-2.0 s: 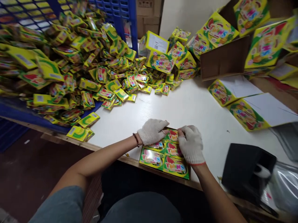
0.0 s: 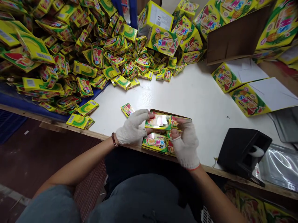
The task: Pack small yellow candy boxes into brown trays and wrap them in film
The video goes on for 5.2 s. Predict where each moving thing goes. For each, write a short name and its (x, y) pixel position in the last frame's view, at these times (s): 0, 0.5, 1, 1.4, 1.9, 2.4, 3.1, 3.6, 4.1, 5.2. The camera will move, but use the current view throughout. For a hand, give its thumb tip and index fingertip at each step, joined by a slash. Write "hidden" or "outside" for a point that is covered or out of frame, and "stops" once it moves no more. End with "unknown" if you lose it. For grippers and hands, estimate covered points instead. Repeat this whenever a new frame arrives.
small yellow candy box: (158, 121) (156, 128) stops
small yellow candy box: (128, 111) (130, 114) (161, 112) (155, 117) (155, 118) (161, 113) stops
small yellow candy box: (88, 108) (88, 108) (88, 108) (88, 108) (88, 108) (88, 109) (183, 144) (170, 145) (176, 147) (176, 147)
small yellow candy box: (78, 121) (78, 121) (78, 121) (78, 121) (78, 121) (78, 121) (78, 121) (88, 119) (94, 112) (211, 115)
left hand: (153, 129)/(154, 117) (124, 118)/(132, 108) (151, 117)/(155, 104) (153, 120)/(155, 114) (152, 127)/(149, 112) (93, 112)/(91, 109) unknown
right hand: (172, 129)/(173, 120) (151, 134)/(149, 127) (171, 114)/(171, 102) (158, 122)/(155, 115) (156, 132)/(161, 115) (165, 128)/(167, 114) (190, 139)/(184, 141) (173, 139)/(172, 138) (185, 133)/(179, 125) (201, 130)/(201, 102)

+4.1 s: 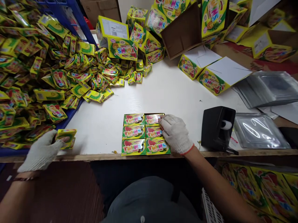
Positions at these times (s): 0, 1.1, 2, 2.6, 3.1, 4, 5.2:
small yellow candy box: (66, 138) (160, 114) (153, 130) (155, 131) stops
small yellow candy box: hidden hidden (121, 97) (150, 120) (155, 118) (154, 114) (155, 117)
left hand: (66, 135)/(65, 136) (156, 118)/(158, 114) (128, 103)/(131, 99) (139, 121)/(138, 112) (149, 141)/(149, 125) (156, 118)/(154, 108) (140, 131)/(145, 129)
right hand: (163, 130)/(156, 125) (156, 129)/(155, 102) (157, 130)/(155, 117) (151, 118)/(148, 113) (160, 116)/(157, 112) (160, 114)/(155, 115) (155, 132)/(148, 128)

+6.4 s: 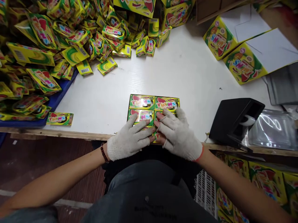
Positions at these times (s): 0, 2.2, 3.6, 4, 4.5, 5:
clear plastic film cover: (275, 129) hidden hidden (162, 88) (155, 107) (152, 122)
left hand: (144, 144)/(154, 139) (160, 124)/(167, 110) (127, 62)/(116, 46) (127, 93)/(114, 86) (127, 106)/(125, 96) (173, 110)/(177, 102)

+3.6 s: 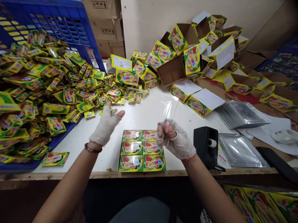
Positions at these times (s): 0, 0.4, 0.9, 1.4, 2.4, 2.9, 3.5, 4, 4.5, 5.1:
clear plastic film cover: (168, 121) (143, 126) (144, 138) (142, 151) (143, 149) stops
strip of clear tape: hidden hidden hidden hidden hidden hidden (220, 167) (217, 166) (177, 147) (165, 143)
left hand: (126, 114)/(120, 106) (125, 130)/(117, 126) (124, 139)/(123, 132) (160, 141)/(162, 134) (164, 154)/(165, 137) (163, 152)/(164, 136) (163, 150)/(165, 135) (164, 154)/(165, 136) (164, 155)/(165, 136) (163, 146)/(166, 136)
right hand: (168, 128)/(165, 134) (164, 135)/(163, 139) (160, 140)/(161, 130) (162, 154)/(161, 145) (165, 168)/(168, 168) (228, 157)/(224, 161) (221, 171)/(220, 179) (214, 171)/(219, 179) (177, 151)/(185, 155) (160, 146)/(162, 146)

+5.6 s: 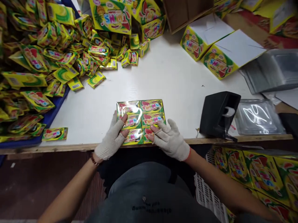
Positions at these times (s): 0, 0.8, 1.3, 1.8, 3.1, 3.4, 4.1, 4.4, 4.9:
brown tray of candy boxes: (141, 122) (150, 99) (153, 97) (152, 99) (156, 102) (159, 107) (159, 111) stops
clear plastic film cover: (141, 121) (149, 98) (151, 96) (151, 97) (155, 102) (158, 107) (158, 110) (158, 111) (159, 113)
strip of clear tape: hidden (230, 126) (234, 132) (220, 140) (173, 112) hidden hidden hidden hidden
left hand: (126, 129)/(126, 114) (147, 123)/(152, 122) (147, 121)/(150, 124) (149, 121)/(151, 124) (145, 99)/(146, 91) (144, 124)/(145, 116) (146, 134)/(140, 131) (142, 122)/(138, 124) (144, 129)/(138, 133)
right hand: (158, 141)/(146, 139) (231, 128)/(227, 119) (238, 137)/(233, 137) (221, 143)/(219, 150) (172, 107)/(173, 112) (174, 92)/(177, 88) (161, 133)/(154, 126) (162, 133)/(154, 129) (153, 135)/(145, 131)

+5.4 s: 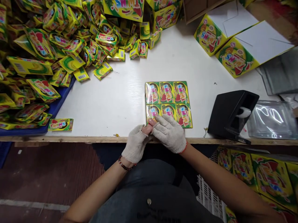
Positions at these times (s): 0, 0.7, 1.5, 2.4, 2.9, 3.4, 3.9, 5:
brown tray of candy boxes: (168, 105) (168, 104) (167, 103) (167, 98) (169, 94) (170, 93) (173, 90) (175, 85)
clear plastic film cover: (168, 105) (168, 104) (167, 103) (167, 98) (169, 94) (170, 93) (173, 89) (175, 84)
left hand: (151, 126)/(147, 132) (152, 126)/(145, 130) (152, 125)/(151, 127) (156, 119)/(155, 122) (161, 118)/(160, 118) (166, 113)/(165, 120) (166, 117)/(161, 118) (173, 110)/(173, 109)
right hand: (155, 133)/(147, 130) (155, 129)/(150, 129) (153, 130)/(150, 129) (161, 122)/(161, 125) (175, 118)/(172, 119) (168, 120)/(168, 124) (178, 119)/(175, 124) (180, 111)/(180, 118)

